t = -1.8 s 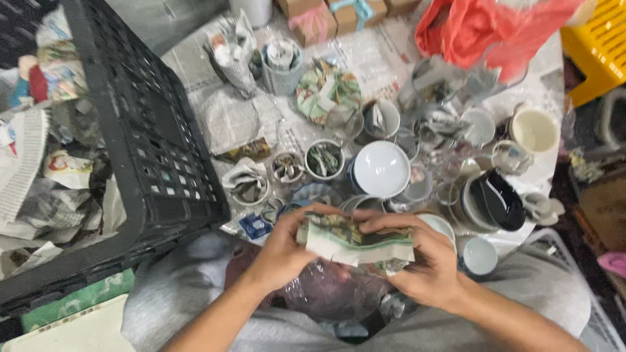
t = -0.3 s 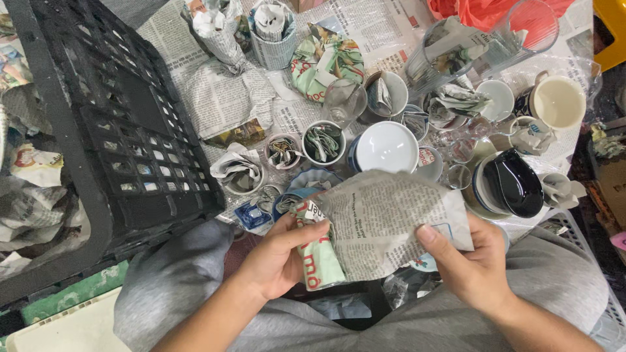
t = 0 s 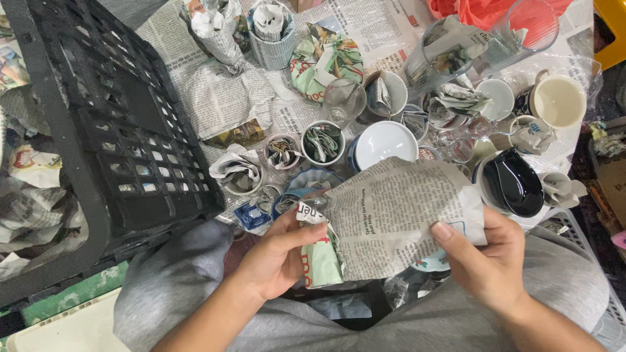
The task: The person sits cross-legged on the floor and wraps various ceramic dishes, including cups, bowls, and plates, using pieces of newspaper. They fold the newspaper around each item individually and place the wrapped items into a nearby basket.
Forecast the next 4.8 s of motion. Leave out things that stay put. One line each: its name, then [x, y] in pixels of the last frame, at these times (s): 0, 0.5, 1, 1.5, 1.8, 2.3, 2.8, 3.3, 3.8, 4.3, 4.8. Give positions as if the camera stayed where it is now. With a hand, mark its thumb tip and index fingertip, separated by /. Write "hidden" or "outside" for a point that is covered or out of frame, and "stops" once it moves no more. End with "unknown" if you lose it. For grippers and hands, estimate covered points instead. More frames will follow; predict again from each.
green colour-printed newspaper sheet: [386, 223] [360, 236] [349, 225] [331, 235] [361, 239] [352, 239] [337, 212] [316, 155] [349, 149] [375, 242] [362, 253]
small clear glass: hidden hidden [312, 265] [342, 266] [359, 157] [291, 92] [302, 105] stops
left hand: [318, 226]/[329, 200] [309, 232]/[338, 199] [295, 240]/[337, 191] [306, 237]/[333, 195] [332, 245]/[337, 205] [335, 240]/[348, 216] [315, 218]/[321, 190] [300, 219]/[290, 163] [310, 241]/[293, 197] [312, 220]/[322, 202] [337, 273]/[331, 179]
right hand: [444, 233]/[437, 218] [423, 216]/[455, 190] [350, 295]/[324, 274] [344, 289]/[339, 255] [366, 176]/[384, 118] [291, 110]/[301, 79] [285, 115]/[292, 69] [343, 172]/[401, 59] [363, 195]/[394, 124] [388, 234]/[380, 217] [415, 222]/[389, 216]

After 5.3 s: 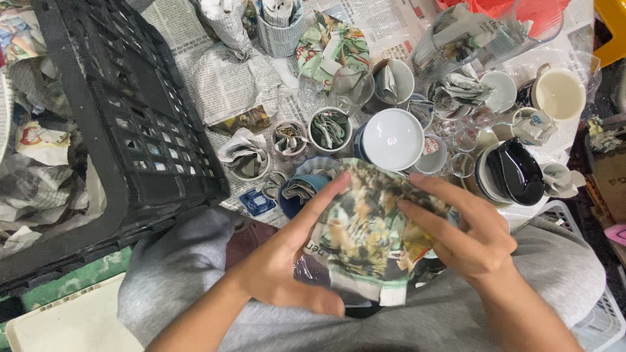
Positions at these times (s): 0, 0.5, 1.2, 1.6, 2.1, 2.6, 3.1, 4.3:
green colour-printed newspaper sheet: [370, 230] [376, 244] [371, 241] [359, 247] [350, 234] [374, 230] [356, 210] [356, 245]
left hand: [340, 306]/[339, 179] [351, 246]/[367, 221] [324, 232]/[333, 224] [334, 237]/[330, 191] [322, 215]/[334, 215] [345, 253]/[350, 233] [348, 249]/[346, 191] [337, 250]/[349, 241]
right hand: [419, 214]/[407, 199] [437, 228]/[415, 205] [392, 243]/[384, 224] [386, 266]/[367, 240] [381, 260]/[372, 230] [406, 221]/[409, 197] [380, 259]/[373, 208] [389, 249]/[372, 243]

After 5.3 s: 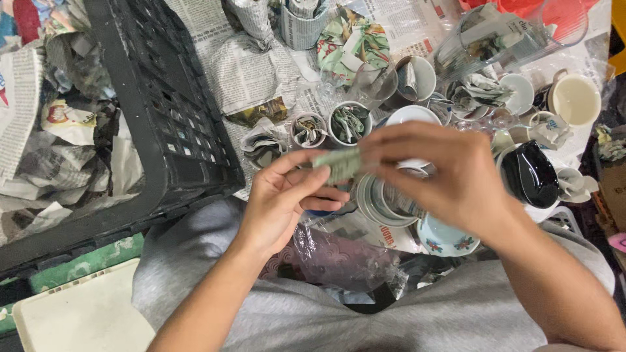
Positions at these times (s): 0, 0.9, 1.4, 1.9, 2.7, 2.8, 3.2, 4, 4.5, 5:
green colour-printed newspaper sheet: [340, 164] [313, 57] [321, 69] [318, 73] [314, 66] [313, 58] hidden hidden [332, 79] [332, 79]
newspaper sheet with blue headline: [252, 18] [252, 18] [252, 18] [252, 18] [252, 18] [252, 18] [239, 16] [313, 118] [370, 255] [389, 266]
left hand: [319, 173]/[326, 154] [317, 167]/[323, 157] [317, 166]/[323, 156] [318, 169]/[323, 157] [311, 170]/[316, 158] [305, 168]/[310, 156] [275, 151]/[280, 138] [258, 152]/[259, 129] [365, 291]/[361, 247] [372, 280]/[373, 268]
right hand: [376, 162]/[370, 147] [329, 57]/[320, 54] [322, 80]/[312, 69] [323, 77]/[313, 74] [306, 83]/[307, 65] [303, 76]/[305, 55] [241, 32]/[238, 1] [337, 134]/[351, 109] [407, 296]/[416, 275] [402, 286]/[398, 266]

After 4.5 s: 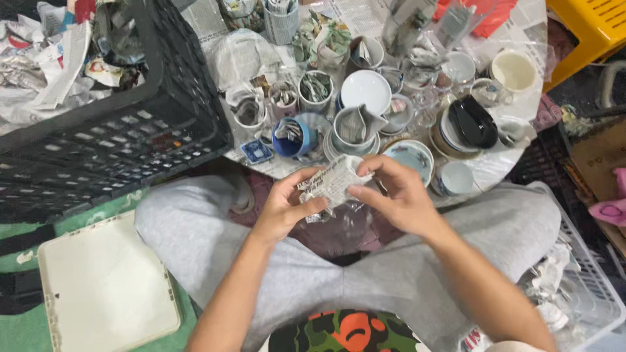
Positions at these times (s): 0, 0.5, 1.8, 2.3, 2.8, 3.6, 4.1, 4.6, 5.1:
newspaper sheet with blue headline: [333, 184] [358, 211] [340, 212] [336, 215] [332, 229] [324, 218] [318, 216] [366, 193] [376, 195]
left hand: [324, 206]/[324, 176] [340, 216]/[341, 208] [319, 208]/[332, 193] [318, 211]/[316, 176] [298, 213]/[306, 216] [316, 204]/[328, 199] [318, 204]/[329, 198] [329, 205]/[337, 205] [322, 205]/[334, 196]
right hand: [353, 196]/[359, 177] [362, 212]/[360, 199] [361, 206]/[345, 196] [354, 214]/[342, 202] [349, 228]/[345, 209] [347, 233]/[355, 203] [358, 243]/[355, 228] [408, 191]/[407, 182] [425, 193]/[460, 182]

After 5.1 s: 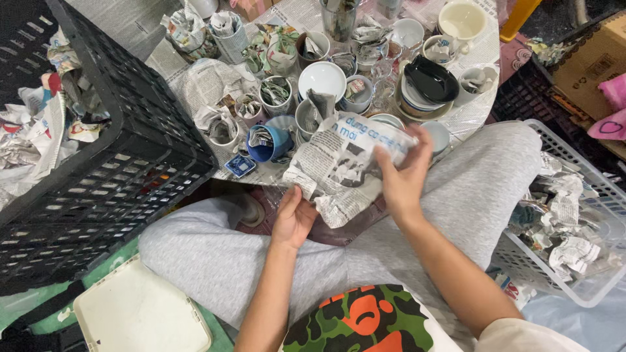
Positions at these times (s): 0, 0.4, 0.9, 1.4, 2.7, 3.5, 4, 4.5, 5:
newspaper sheet with blue headline: [344, 166] [334, 166] [323, 184] [326, 186] [289, 211] [284, 203] [278, 186] [282, 141] [306, 91]
small clear glass: hidden hidden hidden hidden [212, 52] [230, 85] [234, 78] stops
left hand: [296, 188]/[306, 178] [300, 187]/[308, 182] [311, 189]/[317, 186] [303, 200]/[311, 194] [279, 201]/[300, 172] [272, 199]/[292, 165] [260, 179]/[269, 130] [238, 109]/[222, 31] [261, 94]/[259, 77]
right hand: [380, 149]/[410, 129] [344, 181]/[341, 172] [325, 202]/[324, 195] [316, 203]/[313, 186] [218, 65]/[198, 39] [246, 86]/[223, 75] [220, 73]/[189, 53] [320, 93]/[300, 65] [348, 73]/[344, 46]

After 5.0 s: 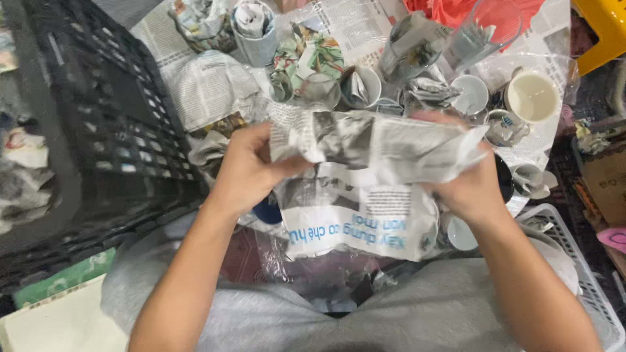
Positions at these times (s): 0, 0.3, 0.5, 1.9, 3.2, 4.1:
newspaper sheet with blue headline: [362, 181] [351, 209] [352, 203] [370, 258] [362, 240] [371, 147]
left hand: [306, 170]/[307, 146] [283, 186]/[298, 179] [261, 177]/[294, 161] [308, 238]/[337, 235] [321, 246]/[344, 234] [304, 166]/[320, 147]
right hand: [419, 171]/[423, 139] [416, 184]/[408, 186] [422, 188]/[411, 192] [411, 233]/[408, 218] [394, 248]/[382, 219] [391, 156]/[384, 130]

